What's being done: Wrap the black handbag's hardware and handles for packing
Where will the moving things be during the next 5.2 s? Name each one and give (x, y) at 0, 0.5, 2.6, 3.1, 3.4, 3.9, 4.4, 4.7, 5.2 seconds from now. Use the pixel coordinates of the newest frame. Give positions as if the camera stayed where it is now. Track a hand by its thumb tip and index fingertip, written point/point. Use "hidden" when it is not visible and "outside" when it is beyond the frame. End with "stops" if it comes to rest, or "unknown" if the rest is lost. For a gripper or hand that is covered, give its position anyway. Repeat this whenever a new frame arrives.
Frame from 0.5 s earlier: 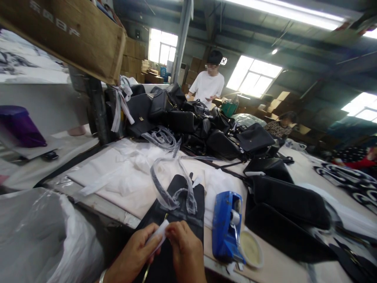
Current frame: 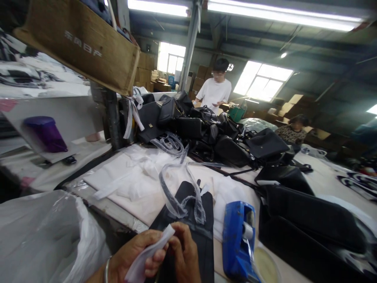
white-wrapped bag strap: (151, 251) (162, 256) hidden hidden hidden (157, 247) (158, 244) (158, 248) (158, 248)
piece of clear tape: hidden hidden (256, 266) (262, 282) outside outside outside outside hidden
left hand: (164, 233)/(168, 246) (173, 237)/(175, 251) unknown
right hand: (173, 235)/(170, 231) (174, 235)/(171, 230) (262, 276)/(256, 278) outside outside outside outside outside (166, 255)/(157, 255)

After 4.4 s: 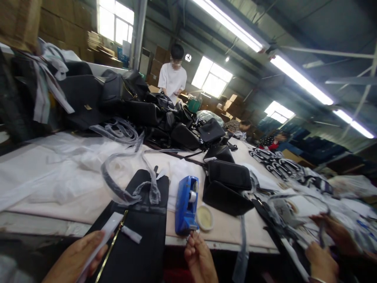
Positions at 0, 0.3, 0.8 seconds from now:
piece of clear tape: (193, 230) (186, 240) hidden
left hand: (107, 231)/(103, 248) (107, 231)/(105, 249) (109, 234)/(111, 240)
right hand: (194, 236)/(192, 235) (183, 240)/(183, 245) (111, 241)/(100, 245)

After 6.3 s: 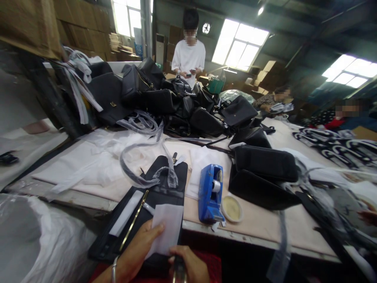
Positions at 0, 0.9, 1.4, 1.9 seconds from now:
white wrapping sheet: (166, 229) (176, 224) (178, 223) (180, 226)
left hand: (168, 222)/(173, 222) (179, 225)/(187, 222) (184, 230)/(195, 225) (189, 234)/(196, 226)

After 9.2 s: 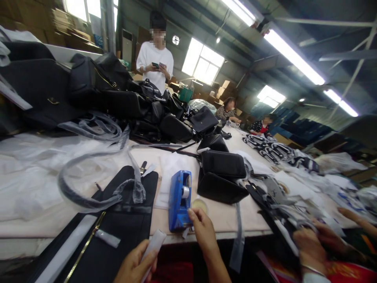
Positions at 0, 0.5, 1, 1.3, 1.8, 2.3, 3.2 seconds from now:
white wrapping sheet: (153, 250) (152, 248) (151, 246) (151, 251) (150, 249) (151, 250) (144, 251)
piece of clear tape: (188, 205) (193, 211) (191, 223) (191, 224) hidden hidden hidden
right hand: (190, 210)/(188, 216) (197, 214)/(195, 223) (189, 229)/(190, 238) (189, 230)/(190, 238) (172, 243)/(173, 247) (165, 244)/(159, 248) (158, 240)/(156, 227)

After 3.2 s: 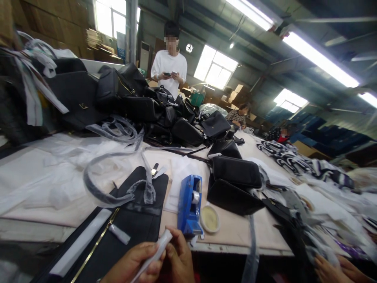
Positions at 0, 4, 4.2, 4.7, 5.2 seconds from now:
left hand: (163, 246)/(164, 257) (157, 254)/(160, 265) (158, 253)/(161, 265) (157, 254)/(157, 266) (158, 255)/(157, 266)
right hand: (169, 243)/(167, 230) (199, 239)/(199, 246) (199, 238)/(200, 247) (199, 243)/(196, 243) (198, 240)/(200, 248)

